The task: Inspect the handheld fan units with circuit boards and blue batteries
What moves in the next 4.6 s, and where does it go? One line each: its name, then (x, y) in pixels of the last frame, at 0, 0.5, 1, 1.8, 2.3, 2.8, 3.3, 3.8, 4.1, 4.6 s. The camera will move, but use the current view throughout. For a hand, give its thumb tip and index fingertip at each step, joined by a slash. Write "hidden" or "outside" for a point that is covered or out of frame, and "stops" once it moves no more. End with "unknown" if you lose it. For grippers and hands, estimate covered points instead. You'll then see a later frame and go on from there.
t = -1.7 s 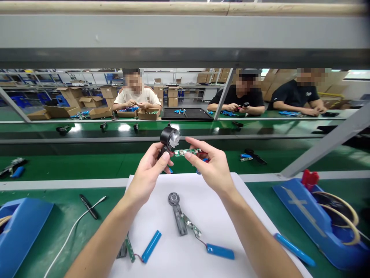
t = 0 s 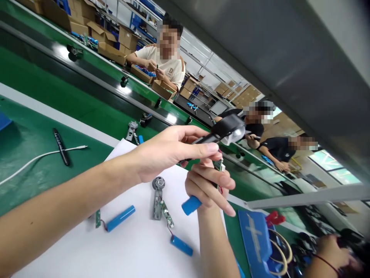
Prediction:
black handheld fan unit with circuit board and blue battery: (223, 135) (216, 129) (211, 128) (208, 129) (236, 136) (266, 144) hidden (151, 103) (127, 104) (119, 97)
left hand: (220, 146)/(221, 147) (219, 144)/(216, 142) (220, 144)/(213, 136) (229, 154)/(205, 137) (207, 151)/(203, 139) (223, 154)/(219, 153) (148, 119)/(141, 123) (138, 123)/(137, 126) (129, 120)/(125, 120) (108, 90)/(105, 85)
right hand: (215, 159)/(193, 158) (214, 156)/(193, 158) (205, 164)/(198, 152) (182, 161)/(195, 134) unknown

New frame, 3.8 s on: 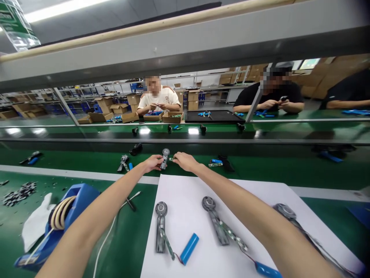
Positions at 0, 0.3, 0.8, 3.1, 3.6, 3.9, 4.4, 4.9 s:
black handheld fan unit with circuit board and blue battery: (165, 158) (153, 159) (149, 157) stops
black handheld fan unit with circuit board and blue battery: (136, 149) (136, 149) hidden (201, 155) (204, 141) (198, 142) (209, 144) (210, 145)
left hand: (166, 158)/(166, 161) (159, 159)/(157, 160) (138, 146)/(135, 144) unknown
right hand: (174, 161)/(174, 160) (179, 167)/(179, 169) (236, 186)/(231, 184) (234, 155)/(227, 158) (224, 154)/(222, 156) (220, 156)/(219, 160) (227, 155)/(223, 162) (228, 155)/(226, 164)

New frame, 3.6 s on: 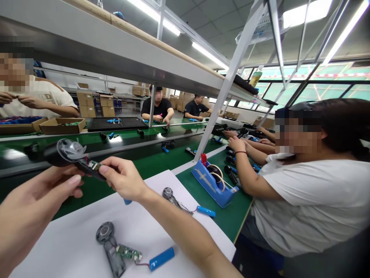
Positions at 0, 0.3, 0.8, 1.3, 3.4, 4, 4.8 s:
black handheld fan unit with circuit board and blue battery: (75, 157) (67, 162) hidden hidden (87, 167) hidden outside
right hand: (96, 168)/(97, 172) (92, 172)/(93, 177) (94, 170)/(95, 179) (95, 170)/(98, 181) (111, 175)/(118, 161) (78, 167)/(79, 178) (86, 204)/(85, 204)

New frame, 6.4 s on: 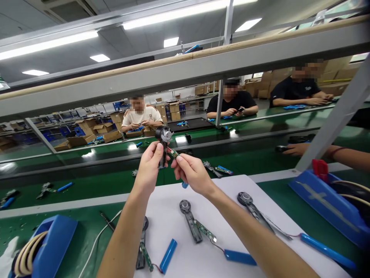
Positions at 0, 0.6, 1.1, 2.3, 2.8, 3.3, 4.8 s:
black handheld fan unit with circuit board and blue battery: (164, 143) (162, 149) (158, 150) (142, 161) (164, 158) (183, 155) (142, 171)
black handheld fan unit with circuit board and blue battery: (191, 154) (191, 154) (191, 154) (191, 154) (191, 154) (191, 154) (141, 156)
left hand: (165, 142)/(168, 145) (166, 150)/(174, 147) (170, 150)/(174, 148) (178, 160)/(174, 154) (161, 155)/(160, 153) (201, 167)/(203, 162) (154, 153)/(152, 151)
right hand: (176, 156)/(174, 168) (179, 159)/(176, 170) (179, 159)/(178, 169) (178, 171)/(176, 157) unknown

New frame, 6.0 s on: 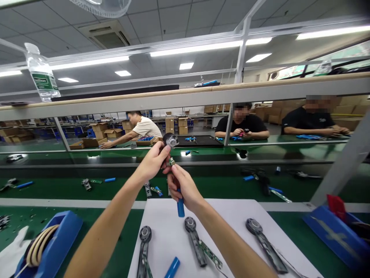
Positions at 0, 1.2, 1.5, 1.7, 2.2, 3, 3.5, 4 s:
black handheld fan unit with circuit board and blue battery: (169, 148) (185, 160) (184, 160) (184, 160) (184, 161) (180, 162) (202, 169) (222, 176)
left hand: (173, 144)/(168, 152) (188, 162)/(194, 158) (188, 163)/(194, 159) (188, 164)/(194, 159) (189, 166)/(193, 160) (198, 172)/(194, 164) (177, 164)/(177, 164) (199, 174)/(201, 178)
right hand: (172, 164)/(166, 173) (199, 174)/(197, 186) (199, 174)/(196, 186) (199, 175)/(196, 187) (198, 174)/(196, 186) (192, 183)/(190, 169) unknown

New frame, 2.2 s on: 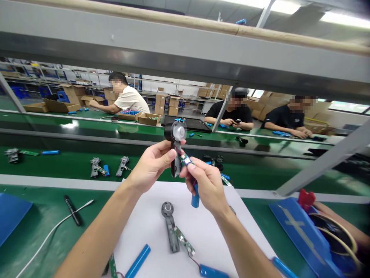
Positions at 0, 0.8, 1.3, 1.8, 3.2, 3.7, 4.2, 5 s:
black handheld fan unit with circuit board and blue battery: (176, 143) (168, 145) (211, 164) (238, 176) (133, 167) (104, 170) stops
black handheld fan unit with circuit board and blue battery: (214, 161) (214, 161) (214, 161) (214, 161) hidden (164, 138) (135, 143) (165, 151)
left hand: (179, 150)/(184, 143) (190, 160)/(185, 148) (162, 146)/(162, 145) (190, 163)/(191, 167) (133, 166)/(130, 169) (131, 150)/(131, 153) (123, 134)/(142, 151) (170, 160)/(172, 152)
right hand: (188, 162)/(182, 176) (179, 172)/(177, 153) unknown

